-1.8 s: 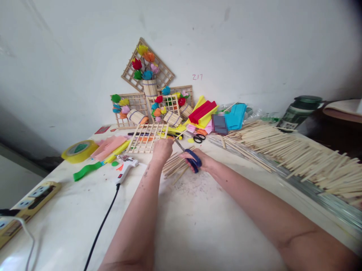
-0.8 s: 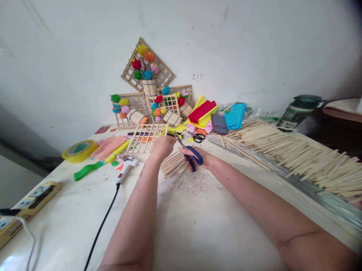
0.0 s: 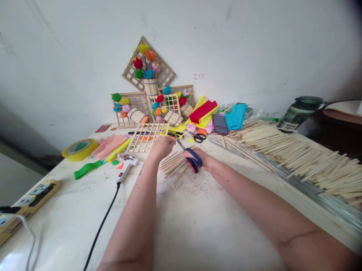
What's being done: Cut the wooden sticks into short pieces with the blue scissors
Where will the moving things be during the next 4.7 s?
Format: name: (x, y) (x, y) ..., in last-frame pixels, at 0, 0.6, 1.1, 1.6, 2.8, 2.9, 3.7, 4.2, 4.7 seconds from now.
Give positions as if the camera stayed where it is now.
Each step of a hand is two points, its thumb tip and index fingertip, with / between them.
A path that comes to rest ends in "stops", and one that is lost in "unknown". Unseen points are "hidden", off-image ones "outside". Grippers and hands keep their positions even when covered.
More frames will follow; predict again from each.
blue-handled scissors: (189, 154) (190, 153) (190, 152) (190, 153) (189, 154) (189, 154) (190, 153) (202, 142) hidden
left hand: (174, 142)/(173, 150) (176, 141)/(174, 144) (176, 140)/(174, 144) (176, 140)/(174, 145) (175, 140)/(172, 149) (175, 140)/(172, 149) (174, 141)/(173, 148) (168, 140)/(169, 144) (173, 138)/(171, 147)
right hand: (179, 155)/(185, 159) (180, 155)/(185, 158) (181, 153)/(186, 157) (181, 153)/(186, 158) (181, 157)/(186, 160) (181, 157)/(187, 160) (182, 156)/(187, 160) (192, 145)/(200, 150) unknown

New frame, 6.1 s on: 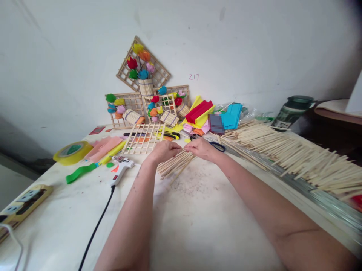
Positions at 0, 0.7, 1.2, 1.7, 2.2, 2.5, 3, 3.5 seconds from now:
long wooden stick: (182, 149) (182, 149) (181, 147) (181, 150) (179, 152) (179, 152) (178, 152) (175, 146)
short wooden stick piece: hidden hidden hidden hidden (185, 152) (184, 152) (185, 152) (190, 146)
left hand: (180, 149)/(182, 152) (181, 150)/(180, 154) (182, 145)/(175, 151) (182, 144)/(174, 151) (180, 145)/(174, 155) (179, 146)/(173, 156) (179, 147)/(174, 157) (174, 142)/(170, 153)
right hand: (186, 149)/(185, 152) (187, 145)/(184, 143) (185, 150)/(186, 152) (185, 153)/(191, 157) (184, 155)/(191, 157) (184, 157)/(187, 160) (182, 154)/(183, 160) (189, 149)/(190, 152)

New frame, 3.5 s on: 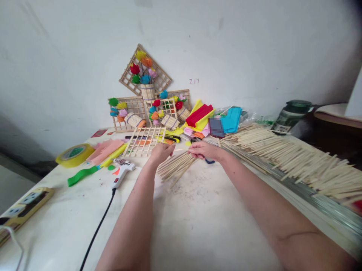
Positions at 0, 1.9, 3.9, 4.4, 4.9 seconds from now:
long wooden stick: (176, 149) (193, 125) (190, 136) stops
short wooden stick piece: (190, 149) (193, 137) (193, 144) stops
left hand: (175, 145)/(170, 156) (194, 141)/(196, 145) (193, 148)/(195, 153) stops
right hand: (189, 152)/(191, 155) (196, 131)/(188, 137) unknown

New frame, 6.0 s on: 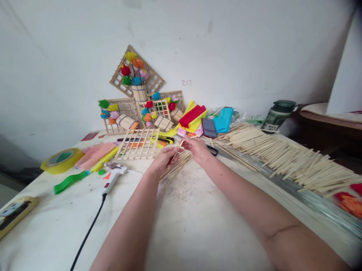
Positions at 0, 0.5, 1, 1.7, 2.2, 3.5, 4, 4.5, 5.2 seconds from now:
blue-handled scissors: (206, 149) (206, 149) (198, 152) (190, 147) (185, 150) (184, 153) (184, 154) (181, 157) (175, 159)
long wooden stick: (180, 145) (170, 139) (164, 138) (159, 137) (166, 134) (176, 136) (174, 139) (173, 141) (172, 143)
left hand: (180, 149)/(182, 152) (171, 143)/(173, 144) (168, 142)/(169, 144) (162, 141)/(164, 141) (167, 142)/(169, 143) (173, 146)/(175, 148) (171, 147)/(174, 150) (169, 149)/(171, 151) (167, 149)/(168, 154)
right hand: (184, 136)/(183, 140) (197, 141)/(198, 139) (202, 155)/(201, 148) (191, 150)/(189, 147) (185, 153)/(185, 151) (183, 155)/(182, 154) (182, 160)/(181, 157) (179, 163)/(181, 161) (172, 160)/(177, 164)

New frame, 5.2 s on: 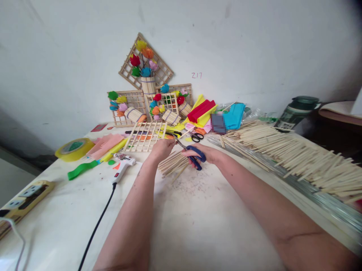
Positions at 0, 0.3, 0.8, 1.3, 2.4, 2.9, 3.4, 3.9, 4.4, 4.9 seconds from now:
blue-handled scissors: (189, 152) (188, 153) (187, 153) (187, 154) (193, 156) (197, 164) (196, 174) (201, 174) (208, 174) (210, 176)
long wooden stick: (180, 137) (181, 140) (181, 141) (180, 142) (187, 134) (192, 139) (189, 151) (186, 149) (191, 148) (194, 150)
left hand: (176, 143)/(176, 148) (177, 146)/(177, 151) (174, 148)/(173, 151) (173, 148)/(171, 151) (180, 142)/(180, 143) (189, 141)/(182, 149) (190, 157)/(181, 160) (182, 166)/(180, 160) (185, 160)/(181, 160) (186, 162)/(184, 161)
right hand: (182, 154)/(186, 159) (181, 154)/(186, 160) (184, 157)/(187, 159) (184, 158)/(186, 158) (183, 157)/(192, 158) (187, 168)/(194, 169) (190, 178)/(193, 176) (198, 185)/(198, 182) (205, 185)/(206, 187) (203, 185)/(209, 186)

